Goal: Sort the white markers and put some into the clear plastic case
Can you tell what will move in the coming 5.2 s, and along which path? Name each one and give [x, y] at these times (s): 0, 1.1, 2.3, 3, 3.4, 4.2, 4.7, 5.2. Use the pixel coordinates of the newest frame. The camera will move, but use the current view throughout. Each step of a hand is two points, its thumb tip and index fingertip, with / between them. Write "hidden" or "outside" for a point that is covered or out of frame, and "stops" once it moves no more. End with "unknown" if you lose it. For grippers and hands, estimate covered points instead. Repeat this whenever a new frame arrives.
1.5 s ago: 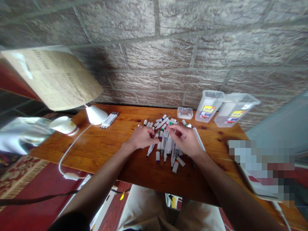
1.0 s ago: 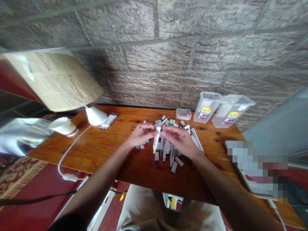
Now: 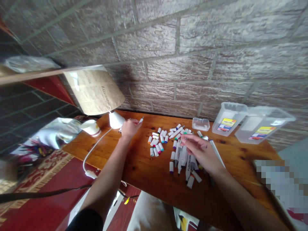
white dual-tip marker: [138, 123] [130, 127] stops
white dual-tip marker: [176, 133] [176, 133] [176, 133] [180, 131] [176, 123] [141, 129] [138, 130] [134, 129]
left hand: [141, 122]/[140, 123] [150, 128]/[138, 123] [150, 125]/[143, 120] [178, 134]/[174, 137] [174, 124]/[173, 128] [154, 126]/[151, 122] [157, 123]/[147, 123] [154, 120]/[146, 122]
right hand: [182, 140]/[179, 137] [183, 138]/[182, 142] [186, 136]/[184, 141] [191, 133]/[188, 141] stops

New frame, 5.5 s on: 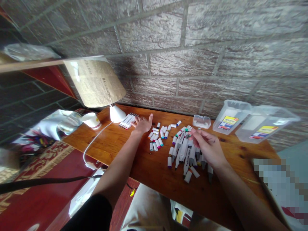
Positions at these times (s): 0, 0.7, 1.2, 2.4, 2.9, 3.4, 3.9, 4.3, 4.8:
white marker with orange tip: hidden hidden hidden [178, 144] [180, 139] [181, 125] [187, 132] [187, 132] [194, 129]
white marker with red tip: hidden hidden hidden [172, 149] [169, 153] [165, 148] stops
left hand: [151, 115]/[144, 118] [151, 114]/[141, 117] [150, 114]/[140, 117] [183, 140]/[180, 140] [182, 143]/[179, 143] [181, 130]/[180, 130] [187, 139]/[186, 137] [187, 140]/[185, 138] [183, 127]/[179, 126]
right hand: [192, 130]/[190, 140] [192, 130]/[190, 139] [192, 130]/[190, 138] [194, 128]/[193, 137] [194, 128]/[192, 137] [194, 128]/[192, 135] [187, 135]/[184, 133] [186, 135]/[185, 134] [191, 132]/[191, 128]

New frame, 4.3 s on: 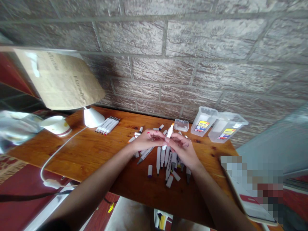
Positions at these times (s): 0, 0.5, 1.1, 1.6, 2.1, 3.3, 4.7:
white marker with orange tip: [168, 137] [173, 134] [159, 143] [122, 125] [117, 132] [113, 128] [115, 128]
left hand: [168, 145]/[166, 143] [164, 132]/[161, 131] [164, 137]/[165, 138] [126, 124]/[123, 127] [139, 127]/[132, 123] [138, 125]/[127, 122] [151, 132]/[150, 132]
right hand: [166, 140]/[166, 139] [171, 137]/[172, 133] [163, 148]/[157, 143] [165, 142]/[165, 133] [166, 142]/[167, 132] [167, 141]/[167, 133] [169, 139]/[167, 137]

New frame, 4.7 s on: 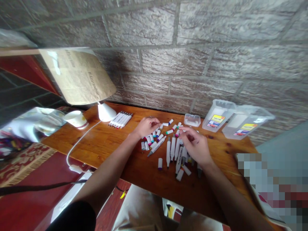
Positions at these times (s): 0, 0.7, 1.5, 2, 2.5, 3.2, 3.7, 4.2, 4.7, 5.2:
white marker with red tip: [157, 146] [157, 146] [174, 130] [168, 141] [155, 119] [130, 126] [131, 127] [126, 122] stops
left hand: [161, 125]/[160, 126] [162, 143]/[159, 143] [173, 133]/[172, 134] [173, 134]/[174, 132] [158, 121]/[158, 117] [147, 123]/[145, 122] [153, 119]/[146, 120] [150, 117]/[141, 116] [149, 117]/[139, 116] [150, 119]/[139, 119]
right hand: [180, 133]/[178, 130] [180, 133]/[178, 132] [171, 140]/[171, 138] [176, 138]/[169, 134] [177, 136]/[173, 124] [180, 133]/[181, 121] stops

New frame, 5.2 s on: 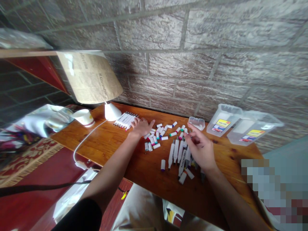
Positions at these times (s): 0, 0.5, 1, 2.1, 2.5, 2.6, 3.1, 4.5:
white dual-tip marker: [171, 156] [171, 156] [171, 156] [171, 156] [172, 159] [172, 159] [182, 137] [149, 126]
left hand: [154, 120]/[143, 119] [153, 119]/[143, 117] [163, 123]/[162, 121] [159, 114]/[168, 120] [159, 114]/[168, 120] [159, 114]/[168, 121] [174, 125]/[174, 130] [153, 124]/[150, 126]
right hand: [185, 134]/[187, 123] [185, 134]/[187, 124] [185, 134]/[183, 130] [168, 152]/[170, 154] [170, 151]/[170, 152] [170, 152]/[170, 151] [180, 136]/[184, 137] [179, 136]/[185, 142]

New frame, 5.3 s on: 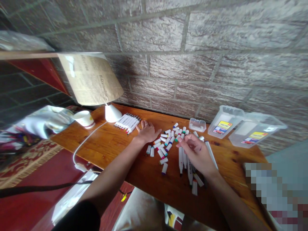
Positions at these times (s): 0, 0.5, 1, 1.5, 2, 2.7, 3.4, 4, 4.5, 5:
white dual-tip marker: [181, 160] [181, 160] [181, 160] [181, 160] [181, 160] [181, 160] [181, 160] [181, 160] [179, 160] [185, 145]
left hand: [161, 129]/[151, 124] [157, 126]/[147, 122] [157, 126]/[146, 122] [156, 126]/[144, 120] [154, 124]/[142, 119] [158, 126]/[146, 119] [157, 126]/[145, 119] [157, 125]/[145, 119] [160, 124]/[154, 118] [176, 133]/[172, 138]
right hand: [179, 139]/[185, 145] [180, 138]/[186, 144] [180, 138]/[185, 144] [180, 138]/[186, 144] [180, 138]/[186, 144] [180, 138]/[186, 144] [180, 138]/[186, 144] [181, 147]/[183, 149] [174, 151]/[180, 157] [185, 136]/[185, 145]

